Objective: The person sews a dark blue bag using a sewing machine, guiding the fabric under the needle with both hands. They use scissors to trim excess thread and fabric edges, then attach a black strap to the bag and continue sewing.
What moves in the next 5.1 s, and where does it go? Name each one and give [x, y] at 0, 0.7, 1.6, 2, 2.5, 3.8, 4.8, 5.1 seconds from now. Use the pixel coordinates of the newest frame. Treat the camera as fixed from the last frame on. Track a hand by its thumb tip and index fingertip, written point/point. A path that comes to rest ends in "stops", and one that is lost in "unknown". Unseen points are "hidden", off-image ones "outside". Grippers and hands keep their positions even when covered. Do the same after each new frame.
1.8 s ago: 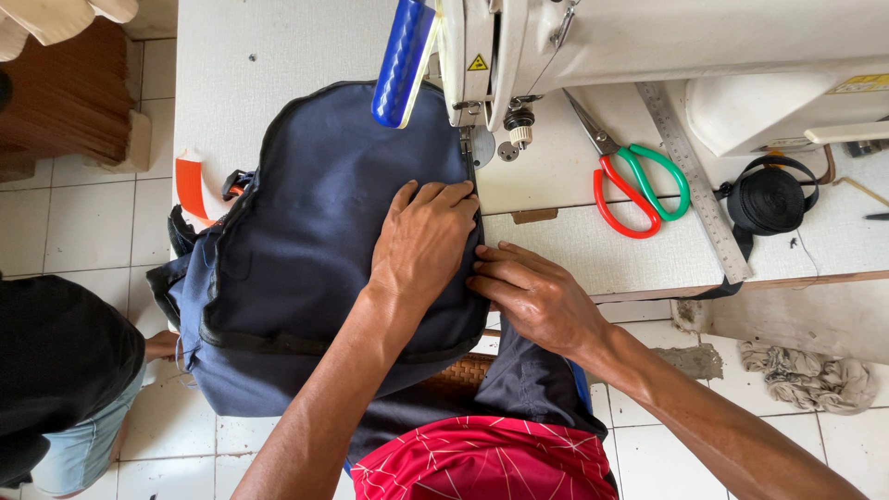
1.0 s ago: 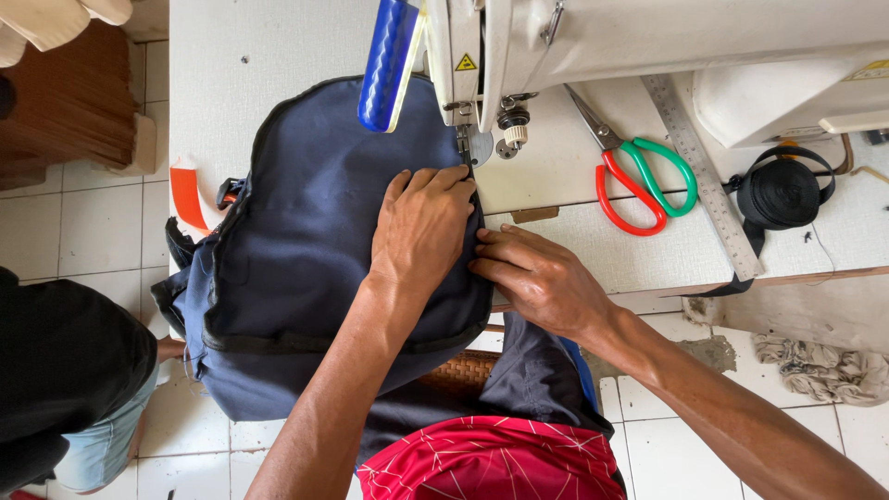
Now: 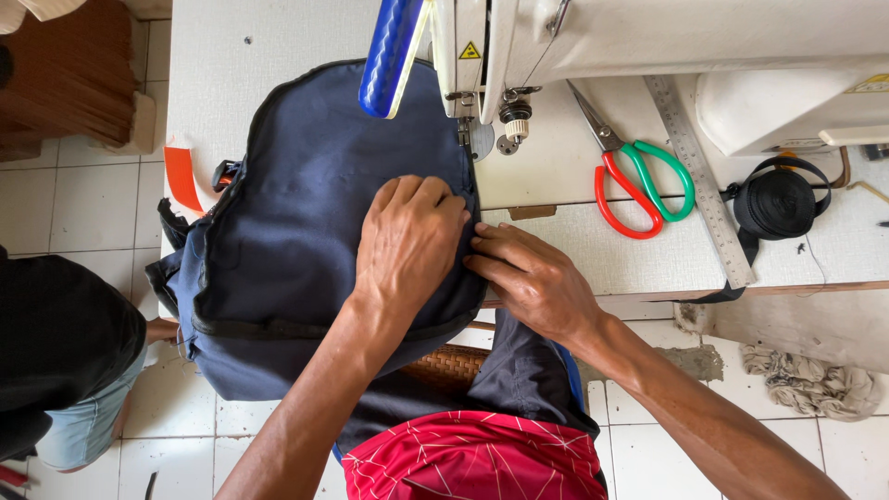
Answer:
left hand: [464, 217]/[451, 219] [469, 225]/[468, 205] [465, 227]/[471, 199] [462, 229]/[473, 198] [462, 231]/[472, 205] [460, 230]/[467, 209] [466, 232]/[471, 214] [466, 234]/[472, 215]

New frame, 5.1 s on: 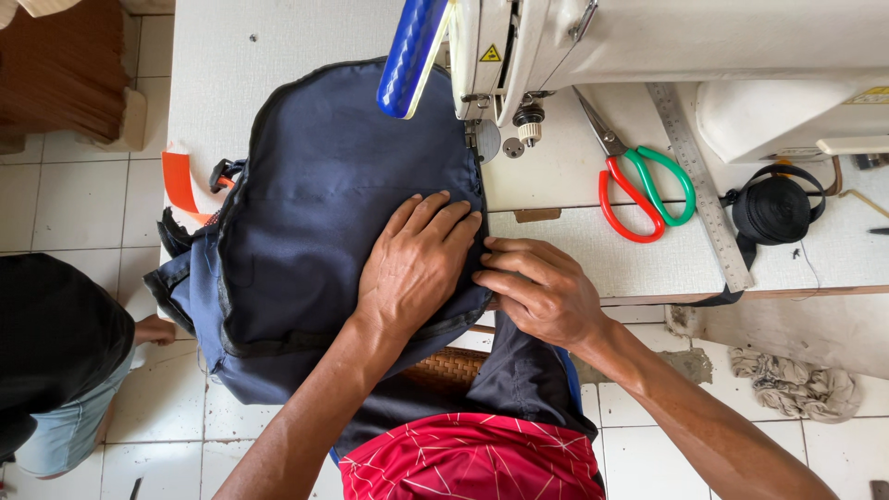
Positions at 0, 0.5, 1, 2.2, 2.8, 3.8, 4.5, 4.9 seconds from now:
dark blue bag: [339, 228] [338, 227] [337, 227] [330, 227] [322, 225] stops
red and green handled scissors: [631, 169] [631, 169] [631, 169] [631, 169] [631, 169] [631, 172] [576, 253] [555, 242]
left hand: [473, 236]/[478, 217] [473, 234]/[479, 217] [473, 234]/[478, 217] [438, 213]/[438, 207] [433, 209]/[439, 196] [448, 194]/[444, 209] [442, 209]/[436, 210] [441, 209]/[435, 210]
right hand: [491, 272]/[474, 278] [493, 273]/[475, 276] [491, 275]/[475, 279] [502, 204]/[498, 193] [465, 182]/[461, 182] [646, 224]/[661, 182] [568, 300]/[578, 262] [540, 279]/[580, 276]

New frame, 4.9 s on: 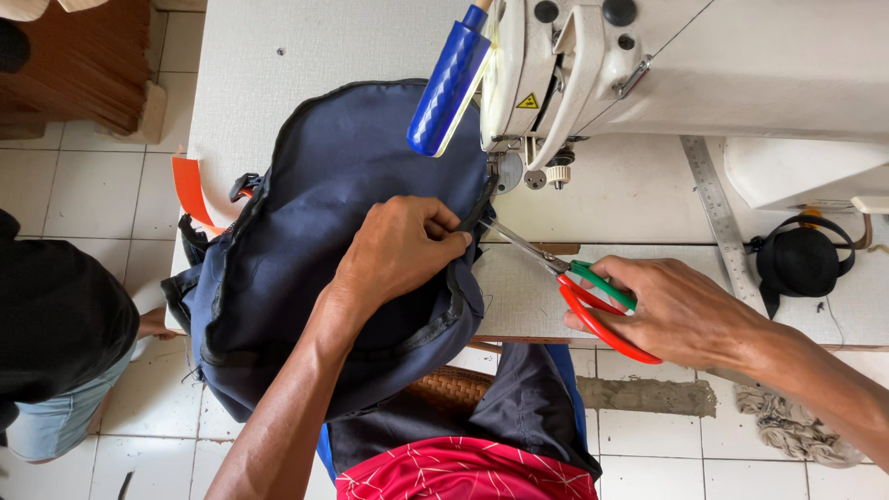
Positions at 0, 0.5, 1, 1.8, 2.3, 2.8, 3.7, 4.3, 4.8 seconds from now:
red and green handled scissors: [579, 281] [570, 273] [597, 272] [594, 268] [605, 274] [612, 275] [602, 274] [604, 288] [594, 280]
left hand: [464, 239]/[457, 238] [471, 244]/[458, 243] [472, 278]/[474, 248] [460, 272]/[468, 237] [473, 282]/[484, 246] [472, 282]/[485, 247] [471, 282]/[484, 247] [450, 273]/[469, 235] [447, 265]/[462, 230]
right hand: [562, 318]/[603, 318] [557, 295]/[590, 321] [604, 300]/[600, 305] [593, 291]/[592, 298] [601, 296]/[615, 306] [609, 309]/[614, 299] [602, 299]/[603, 292] [607, 331]/[606, 308] [600, 310]/[603, 308]

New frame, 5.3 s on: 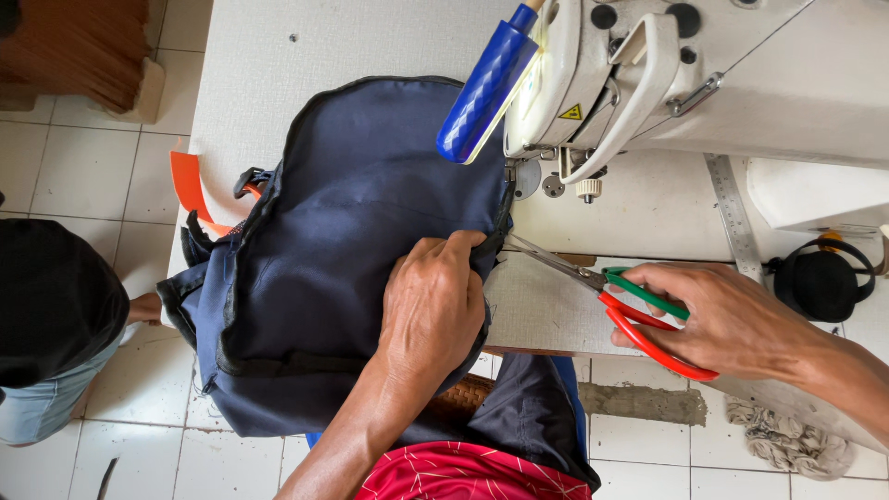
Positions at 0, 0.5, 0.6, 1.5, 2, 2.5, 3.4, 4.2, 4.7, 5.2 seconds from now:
red and green handled scissors: [620, 294] [608, 287] [608, 286] [610, 280] [674, 252] [673, 229] [681, 230] stops
left hand: [458, 271]/[476, 237] [460, 274]/[478, 238] [460, 280]/[481, 239] [484, 292]/[500, 252] [477, 292]/[490, 273] [438, 272]/[456, 234] [500, 317]/[504, 282] [502, 320]/[503, 296] stops
right hand: [615, 338]/[620, 314] [604, 323]/[607, 312] [606, 320]/[607, 315] [602, 303]/[670, 291] [672, 277]/[678, 248] [661, 246]/[680, 214] [509, 213]/[521, 200] [511, 233]/[513, 214] [512, 234]/[507, 214] [512, 234]/[503, 215]

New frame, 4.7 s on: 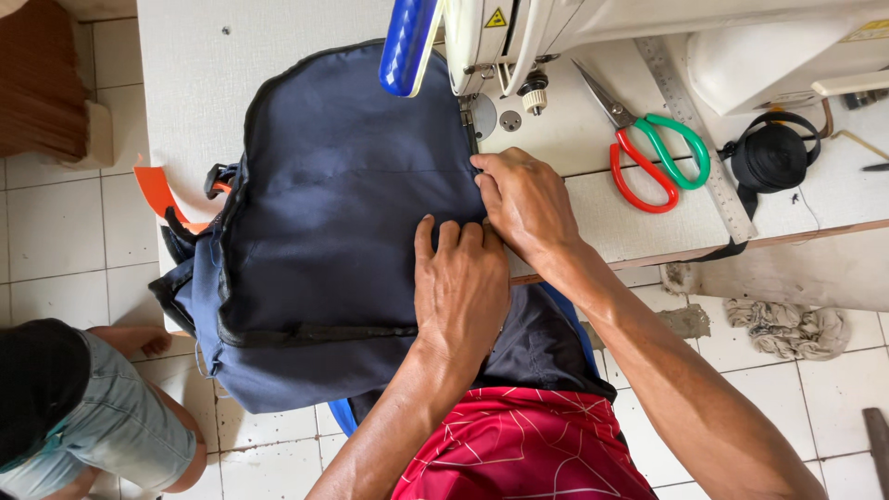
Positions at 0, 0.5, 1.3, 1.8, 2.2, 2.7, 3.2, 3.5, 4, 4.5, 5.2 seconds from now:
dark blue bag: [339, 229] [337, 228] [335, 228] [334, 224] [333, 222] [332, 215] [330, 210] stops
left hand: [490, 257]/[485, 237] [493, 255]/[487, 237] [498, 255]/[488, 235] [501, 249]/[489, 225] [496, 240]/[486, 225] [494, 233]/[483, 214] [494, 226]/[481, 207] [492, 229]/[480, 196] [487, 242]/[480, 206] [457, 231]/[454, 178] [427, 218]/[438, 173]
right hand: [482, 178]/[474, 160] [482, 177]/[470, 161] [483, 174]/[473, 159] [483, 163]/[471, 150] [478, 161]/[469, 148] [474, 155]/[466, 140] [473, 149]/[465, 133] [475, 147]/[462, 132] [540, 183]/[527, 161] [540, 159]/[538, 143] [497, 187]/[486, 166]

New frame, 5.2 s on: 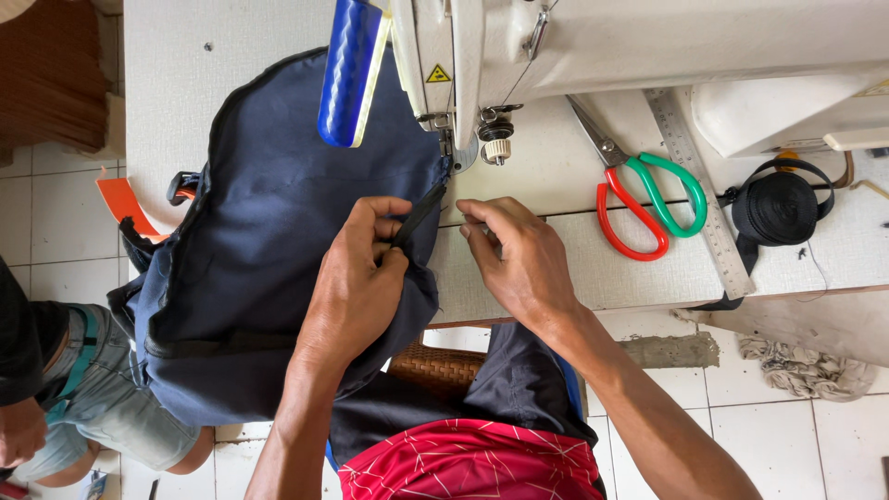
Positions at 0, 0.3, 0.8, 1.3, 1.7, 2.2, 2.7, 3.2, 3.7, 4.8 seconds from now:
dark blue bag: [289, 242] [287, 242] [298, 259] [297, 252] [297, 252] [297, 252] [297, 252] [297, 252] [297, 252] [291, 241]
roll of black strap: [776, 207] [776, 207] [776, 207] [823, 200] outside outside [820, 260] [819, 276] [814, 260] [801, 232]
left hand: [389, 256]/[405, 209] [411, 264]/[415, 218] [488, 310]/[467, 257] [525, 310]/[502, 252] outside/[830, 359] outside [540, 487]/[526, 484] [553, 297]/[538, 293] [540, 301]/[522, 263] [438, 237]/[443, 185]
right hand: [469, 225]/[458, 203] [503, 231]/[495, 207] [886, 245]/outside [787, 206]/[856, 169] outside outside [655, 421]/[632, 340] [567, 384]/[566, 380] [583, 293]/[582, 280] [522, 163]/[508, 163]

